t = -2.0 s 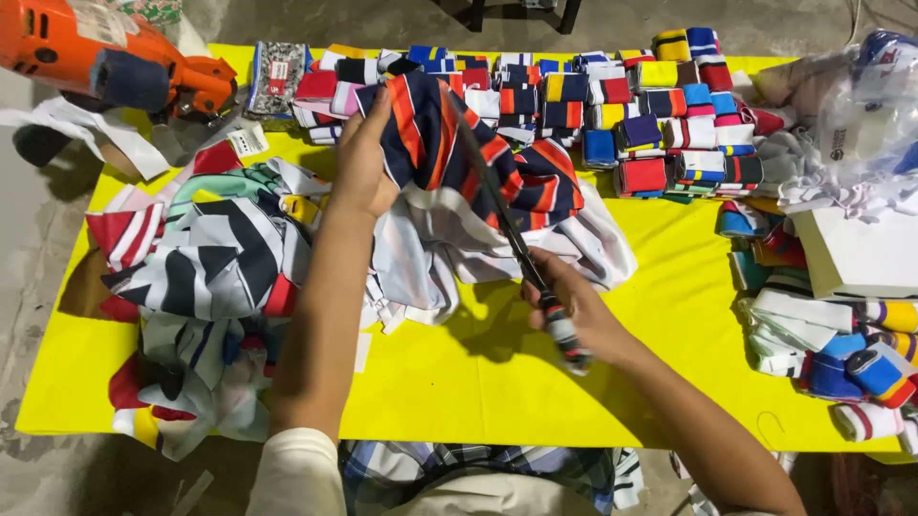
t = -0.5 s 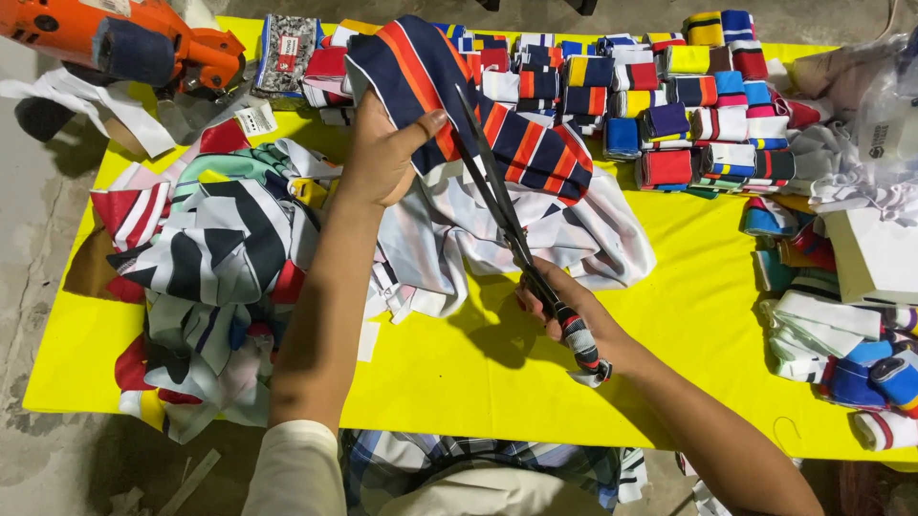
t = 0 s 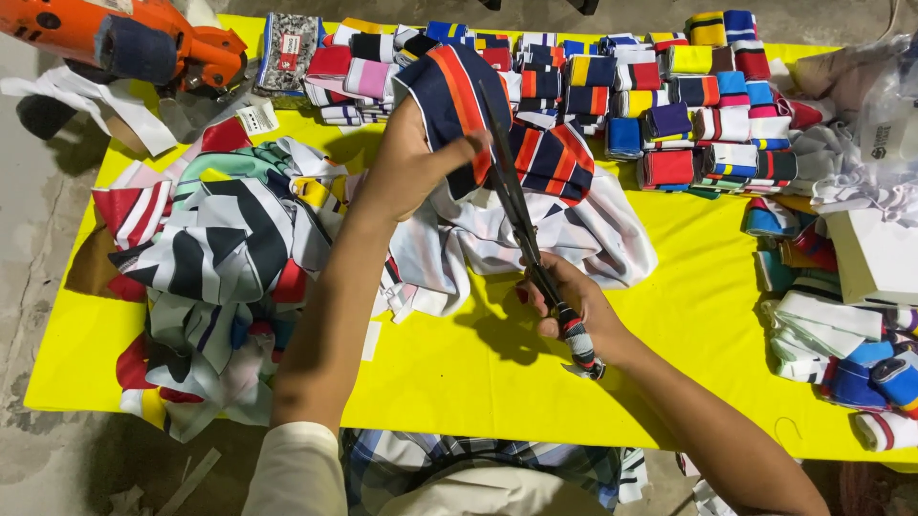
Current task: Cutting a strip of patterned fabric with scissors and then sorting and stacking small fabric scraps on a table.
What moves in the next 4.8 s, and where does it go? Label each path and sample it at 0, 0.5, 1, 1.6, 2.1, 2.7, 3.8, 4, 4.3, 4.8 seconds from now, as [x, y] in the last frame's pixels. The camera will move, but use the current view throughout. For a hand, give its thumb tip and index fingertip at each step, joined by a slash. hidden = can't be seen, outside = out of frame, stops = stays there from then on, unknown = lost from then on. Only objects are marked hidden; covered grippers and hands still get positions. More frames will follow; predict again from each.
navy and orange striped fabric: [485, 136] [499, 149] [504, 163] [500, 153] [503, 150] [500, 156] [494, 164] stops
left hand: [487, 136]/[470, 89] [471, 108]/[458, 97] [437, 121]/[446, 132] [424, 99]/[440, 127] [498, 124]/[481, 107] [474, 136]/[456, 112] [440, 141]/[434, 136] [430, 143]/[432, 138] [435, 135]/[431, 128] [451, 142]/[443, 127]
right hand: [535, 327]/[522, 262] [526, 300]/[505, 267] [527, 302]/[510, 299] [523, 296]/[497, 263] [531, 295]/[518, 253] [524, 303]/[511, 274] [525, 309]/[507, 275] [524, 308]/[504, 268] stops

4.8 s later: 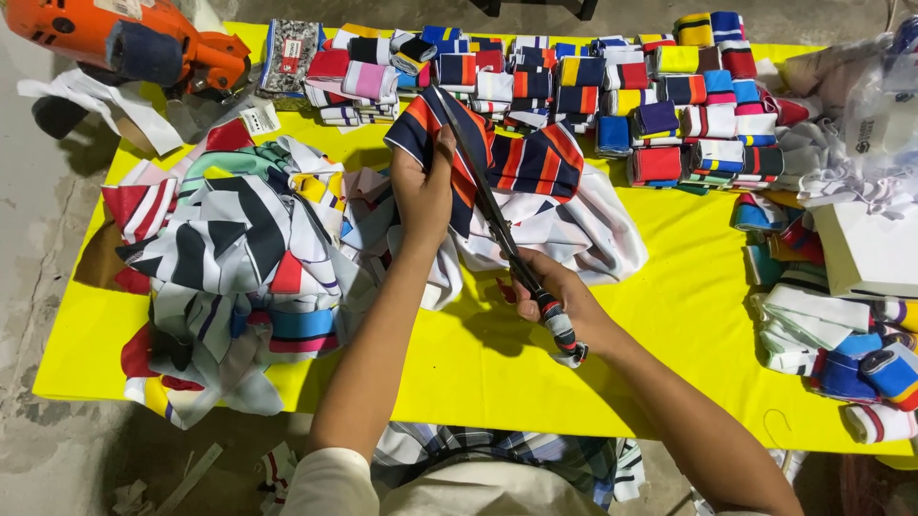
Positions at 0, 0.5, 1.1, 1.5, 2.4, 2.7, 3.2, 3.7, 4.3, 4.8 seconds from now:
navy and orange striped fabric: [488, 158] [487, 156] [487, 156] [486, 155] [486, 158] [485, 158] [477, 167] [476, 166] [482, 206] [487, 207]
large black scissors: [503, 238] [503, 236] [503, 236] [502, 235] [498, 238] [508, 241] [527, 295] stops
left hand: [442, 134]/[435, 120] [429, 132]/[435, 128] [419, 136]/[429, 126] [422, 137]/[429, 125] [418, 135]/[427, 123] [420, 131]/[423, 126] [362, 143]/[375, 142] [417, 167]/[412, 166] [469, 230]/[460, 238] [438, 215]/[448, 197]
right hand: [515, 301]/[498, 257] [511, 300]/[498, 257] [512, 297]/[500, 255] [512, 299]/[500, 257] [507, 295]/[500, 268] [517, 298]/[499, 266] [577, 354]/[548, 281] [573, 311]/[556, 274] [502, 230]/[502, 220] [509, 232]/[514, 223]

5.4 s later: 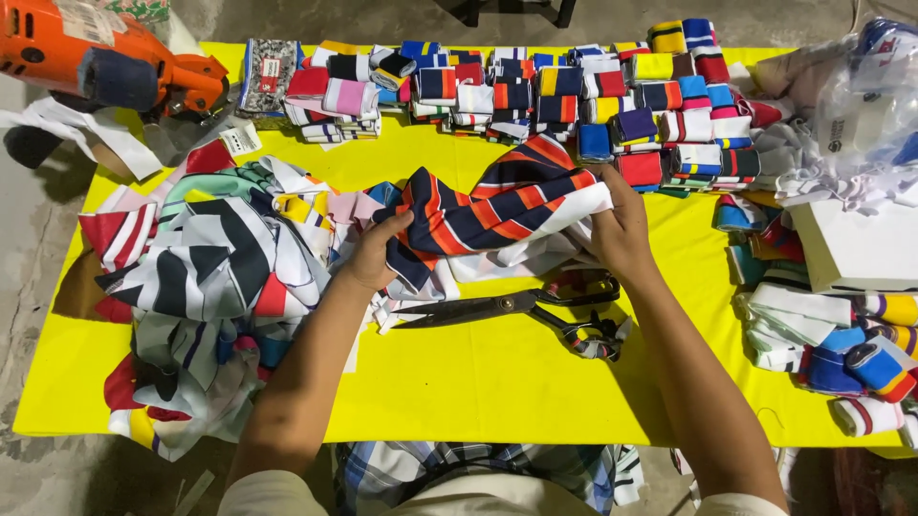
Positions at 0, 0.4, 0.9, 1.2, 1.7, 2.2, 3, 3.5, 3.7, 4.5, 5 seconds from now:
navy and orange striped fabric: [491, 212] [474, 212] [490, 211] [512, 188] [536, 201] [500, 226] [506, 230] [511, 231] [511, 231] [526, 250] [524, 258]
left hand: [418, 216]/[427, 195] [396, 201]/[397, 169] [374, 197]/[374, 173] [363, 191]/[359, 171] [366, 186]/[362, 175] [398, 200]/[402, 188] [409, 213]/[411, 190] [408, 215]/[411, 190] [404, 214]/[409, 191] [402, 236]/[419, 215] [428, 230]/[434, 211]
right hand: [594, 201]/[571, 172] [577, 235]/[566, 195] [590, 197]/[603, 181] [660, 146]/[679, 149] [710, 146]/[741, 139] [627, 244]/[618, 169] [619, 225]/[617, 214] [623, 168]/[627, 163] [630, 167]/[634, 165] [552, 243]/[557, 221] [618, 178]/[618, 172]

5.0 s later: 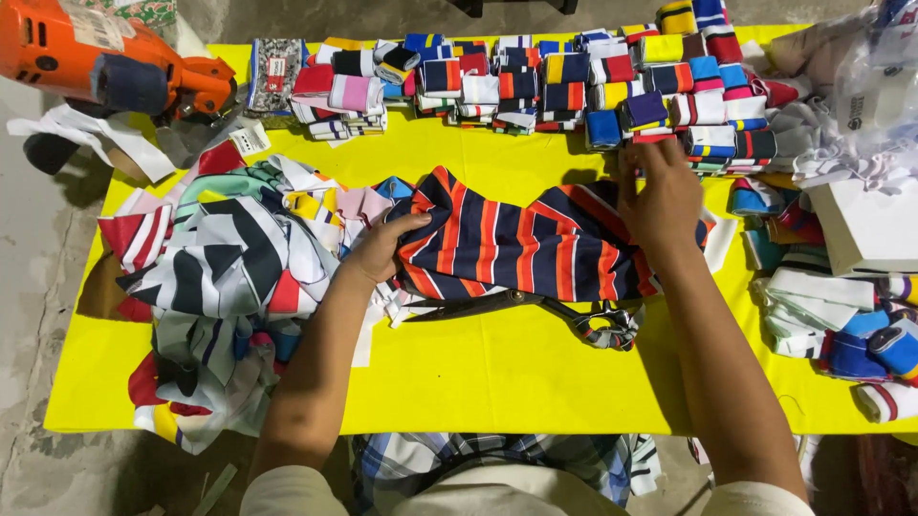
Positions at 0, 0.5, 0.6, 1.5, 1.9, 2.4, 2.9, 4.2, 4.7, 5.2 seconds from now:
red folded fabric roll: [651, 142] [651, 142] [651, 142] [635, 155] [638, 157] [627, 163] [607, 169] [550, 141] stops
right hand: [625, 164]/[624, 157] [641, 161]/[648, 150] [642, 157]/[648, 149] [649, 162]/[646, 135] [645, 171]/[651, 146] [624, 165]/[626, 147] [609, 176]/[607, 157] [561, 149]/[550, 132] [565, 137]/[555, 122] [563, 151]/[552, 132]

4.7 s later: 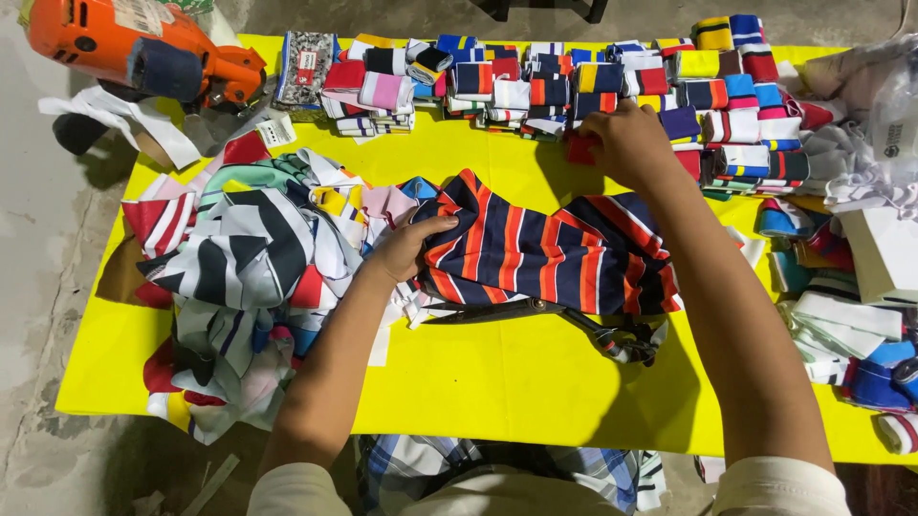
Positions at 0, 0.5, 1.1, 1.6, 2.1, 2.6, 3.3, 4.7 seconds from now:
red and white folded fabric roll: [684, 163] [684, 163] [684, 163] [684, 163] [684, 163] [663, 172] [640, 144] [584, 152]
right hand: [595, 147]/[585, 132] [591, 160]/[581, 141] [587, 161]/[582, 140] [593, 157]/[584, 128] [581, 180]/[568, 139] [674, 174]/[661, 148] [656, 135]/[657, 118] [587, 162]/[583, 151]

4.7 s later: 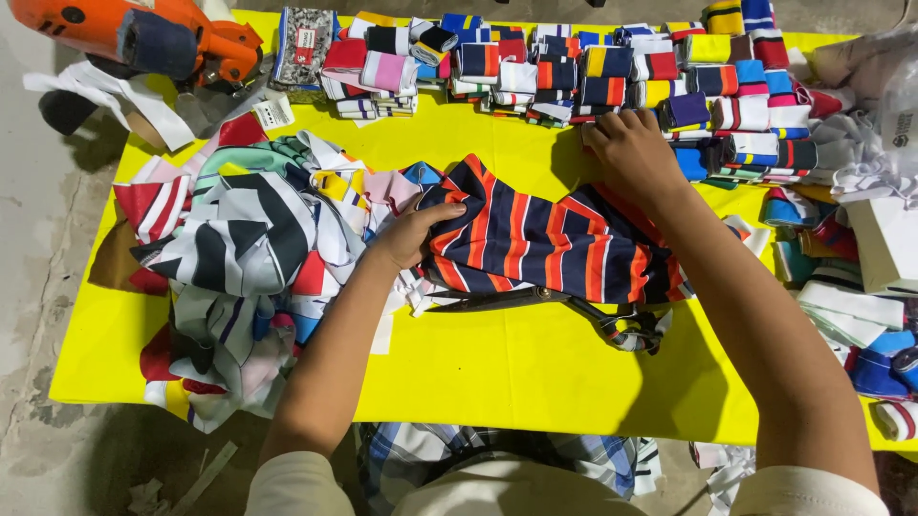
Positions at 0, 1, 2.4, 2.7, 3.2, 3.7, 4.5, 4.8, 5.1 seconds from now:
blue and pink folded fabric roll: [687, 162] [676, 164] [595, 124] [589, 129] [602, 131] [602, 131] [602, 131] [602, 131] hidden
white and green folded fabric roll: hidden hidden hidden hidden [669, 166] [673, 156] [605, 112] [596, 121] [591, 135]
right hand: [594, 148]/[589, 136] [679, 175]/[667, 158] [597, 118]/[594, 92] [597, 151]/[586, 121] [663, 126]/[656, 104] [670, 165]/[676, 154] [618, 101]/[617, 95] [603, 129]/[601, 113] [605, 149]/[598, 133]

